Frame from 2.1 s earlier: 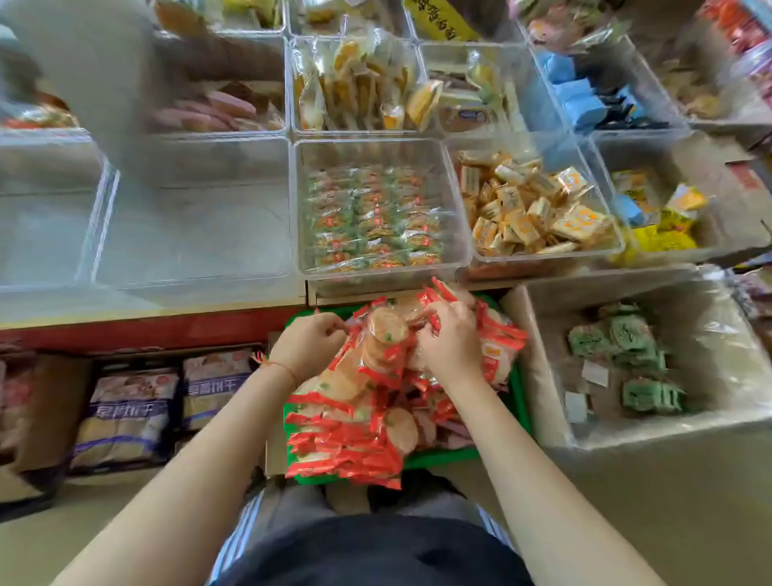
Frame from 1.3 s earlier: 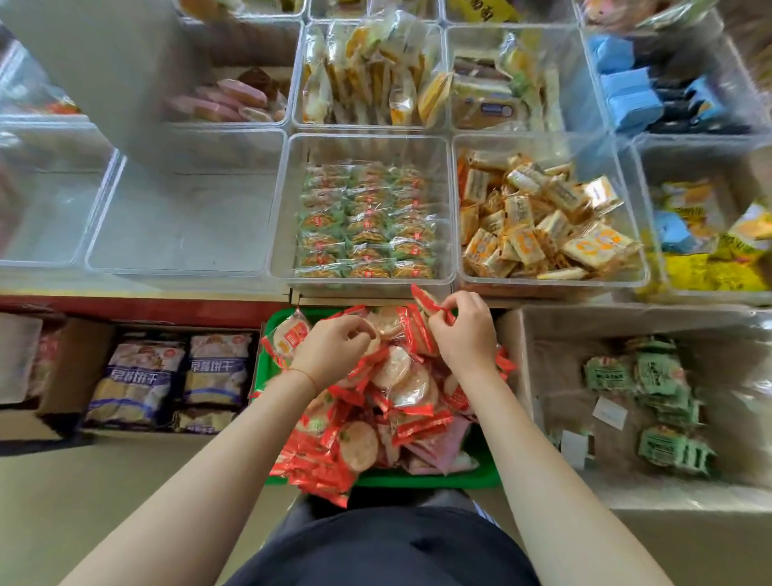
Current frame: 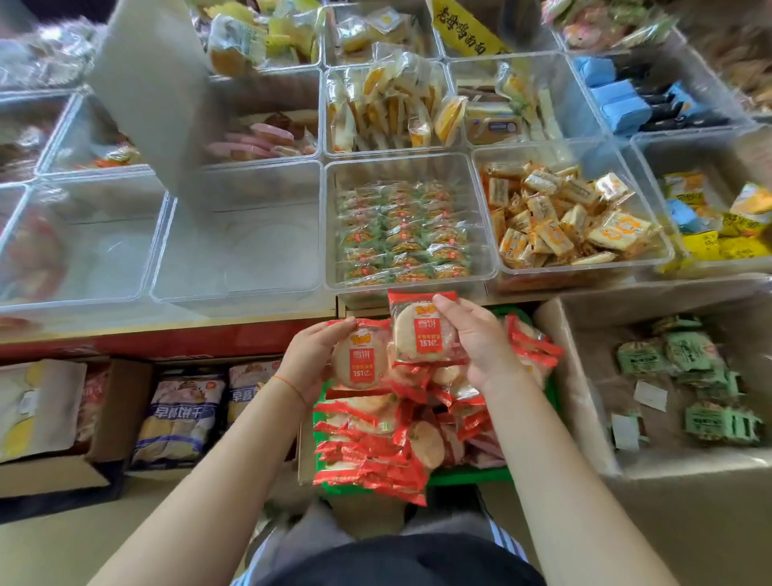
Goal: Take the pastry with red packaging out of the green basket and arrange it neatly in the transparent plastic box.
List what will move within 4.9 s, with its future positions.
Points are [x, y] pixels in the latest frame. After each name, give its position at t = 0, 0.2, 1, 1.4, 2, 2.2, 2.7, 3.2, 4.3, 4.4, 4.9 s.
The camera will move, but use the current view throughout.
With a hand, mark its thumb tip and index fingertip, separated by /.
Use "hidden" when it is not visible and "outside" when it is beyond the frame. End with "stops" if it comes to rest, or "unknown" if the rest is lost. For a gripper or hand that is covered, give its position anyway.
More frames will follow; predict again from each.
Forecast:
round pastry in red packet: [359, 358] [239, 381] outside outside [4, 298] outside outside outside hidden hidden hidden
round pastry in red packet: [425, 330] [319, 352] [64, 347] [74, 284] [60, 264] [66, 285] [53, 299] stops
left hand: [357, 322]/[361, 329] [247, 341]/[258, 346] [14, 346]/[42, 343] outside [17, 284]/[41, 295] [5, 293]/[26, 267] outside/[29, 263] outside/[27, 269] [312, 394]/[322, 400] [316, 392]/[327, 399] [333, 365]/[348, 371]
right hand: [434, 298]/[430, 303] [333, 323]/[326, 327] [20, 341]/[72, 327] [62, 278]/[71, 278] [67, 268]/[54, 259] [63, 285]/[65, 286] [31, 301]/[38, 307] [33, 287]/[43, 292] [381, 368]/[394, 344] [378, 359]/[411, 331] [419, 330]/[420, 327]

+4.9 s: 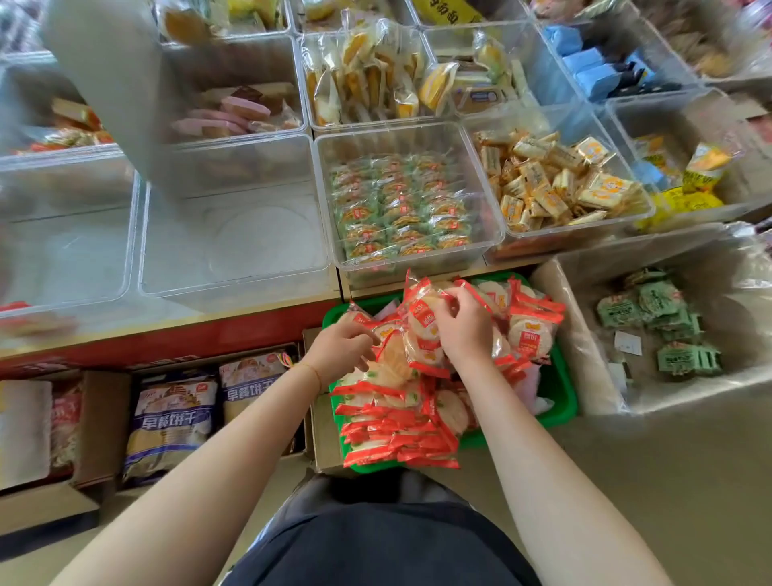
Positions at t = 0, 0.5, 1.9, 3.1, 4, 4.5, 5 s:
round pastry in red packet: hidden [398, 308] [355, 317] outside [5, 261] [7, 267] [1, 264]
round pastry in red packet: hidden hidden [378, 343] outside [53, 314] [39, 312] [48, 310]
left hand: [362, 342]/[378, 346] [382, 327]/[392, 323] [366, 310]/[352, 314] outside outside outside outside
right hand: [445, 298]/[443, 296] [414, 322]/[437, 292] [374, 304]/[370, 305] outside [46, 303]/[63, 311] [40, 299]/[31, 318] [2, 260]/outside

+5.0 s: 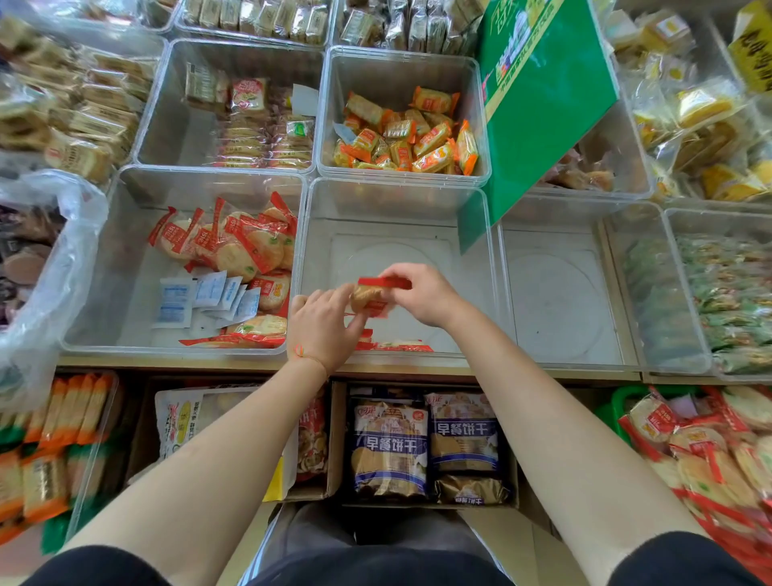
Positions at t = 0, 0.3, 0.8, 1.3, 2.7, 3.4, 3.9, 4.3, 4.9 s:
round pastry in red packet: [376, 295] [413, 288] [389, 338] [396, 338] stops
round pastry in red packet: hidden hidden hidden hidden hidden [698, 477] [699, 459] [699, 441] [514, 442]
round pastry in red packet: hidden hidden hidden hidden hidden [729, 455] [755, 458] outside [575, 457]
left hand: [364, 306]/[353, 293] [356, 313]/[351, 307] [356, 313]/[348, 317] [357, 316]/[350, 320] [736, 466]/[725, 457] [714, 469]/[705, 473] [718, 452]/[702, 458] [719, 440]/[689, 428] [531, 404]/[517, 407]
right hand: [383, 292]/[376, 285] [420, 283]/[419, 276] [397, 327]/[394, 335] [411, 330]/[398, 322] outside [742, 520]/[717, 457] outside/[756, 460] outside [601, 432]/[562, 433]

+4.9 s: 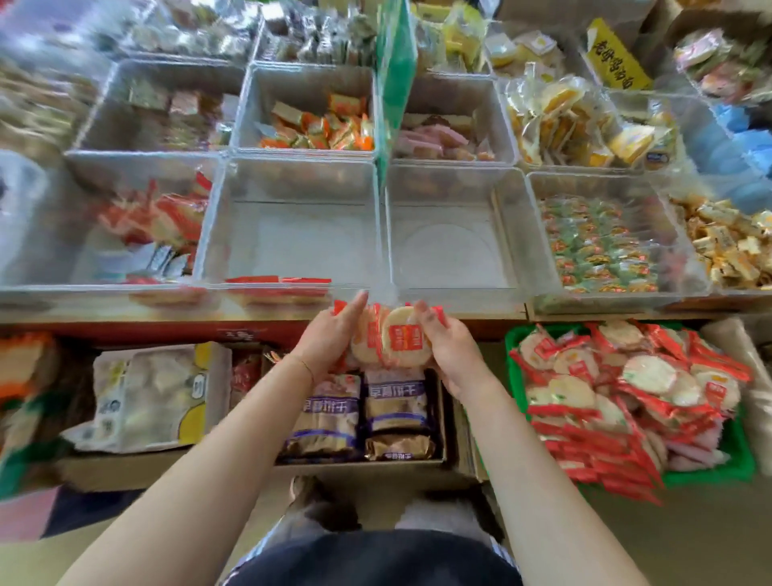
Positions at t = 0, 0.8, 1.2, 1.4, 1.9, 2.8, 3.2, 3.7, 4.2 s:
round pastry in red packet: [365, 333] [293, 238] [307, 254] [308, 254] [298, 229] [336, 237] [330, 281] [341, 280] [341, 280]
round pastry in red packet: [408, 335] [341, 235] [324, 277] [318, 278] [338, 282] [338, 282] hidden hidden hidden
left hand: [368, 292]/[374, 311] [294, 244]/[293, 235] [301, 258]/[303, 249] [301, 256]/[303, 249] [299, 229]/[302, 225] [312, 272]/[314, 279] [302, 273]/[302, 290] [309, 244]/[312, 256] [457, 332]/[460, 342]
right hand: [412, 301]/[402, 321] [341, 234]/[343, 223] [333, 271]/[327, 277] [326, 267]/[324, 272] [314, 219]/[316, 192] [344, 235]/[339, 226] [346, 273]/[338, 277] [344, 250]/[335, 255] [495, 342]/[482, 345]

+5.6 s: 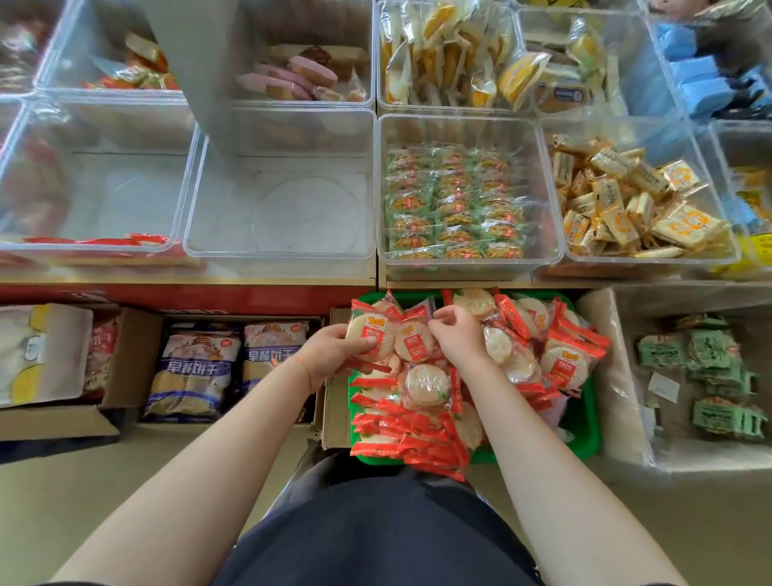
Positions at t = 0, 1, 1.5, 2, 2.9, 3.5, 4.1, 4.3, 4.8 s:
round pastry in red packet: [370, 335] [232, 320] outside [42, 233] [2, 230] outside hidden hidden hidden
round pastry in red packet: [414, 338] [314, 332] [50, 236] [57, 184] [67, 233] stops
left hand: [378, 340]/[377, 339] [246, 296]/[267, 305] outside [39, 226]/[63, 239] outside/[33, 206] [28, 226]/[44, 228] [330, 356]/[339, 360] [353, 356]/[358, 364] [368, 358]/[376, 365]
right hand: [433, 319]/[435, 318] [312, 312]/[329, 300] [77, 241]/[86, 236] [71, 188]/[85, 174] [56, 219]/[66, 219] [84, 240]/[80, 250] [389, 369]/[415, 351] [384, 393]/[411, 352] [432, 355]/[434, 350]

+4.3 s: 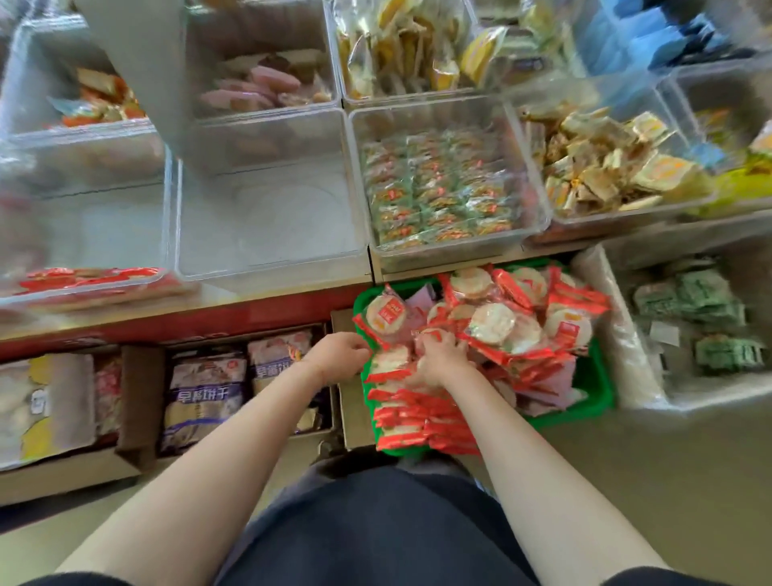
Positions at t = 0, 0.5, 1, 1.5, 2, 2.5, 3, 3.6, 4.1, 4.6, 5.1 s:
round pastry in red packet: hidden [446, 328] [382, 323] [345, 329] [342, 327] [323, 317] [5, 307] outside [23, 239] [40, 245] [94, 241]
round pastry in red packet: [386, 314] [386, 314] [384, 313] [383, 311] [393, 308] [363, 331] [51, 349] [46, 272] [78, 250] [83, 274] [83, 274]
left hand: [364, 352]/[370, 360] [379, 352]/[388, 358] [370, 303]/[380, 312] [336, 310]/[343, 319] [333, 307]/[339, 315] [304, 306]/[311, 312] outside/[27, 300] outside [16, 254]/[2, 249] [28, 254]/[19, 251] [16, 253]/[15, 235]
right hand: [400, 384]/[419, 340] [441, 338]/[442, 334] [381, 298]/[382, 308] [377, 311]/[396, 288] [390, 300]/[402, 297] [352, 318]/[371, 308] [11, 310]/[78, 304] [41, 258]/[69, 261] [101, 246]/[93, 240] [63, 247]/[71, 207] [102, 226]/[103, 226]

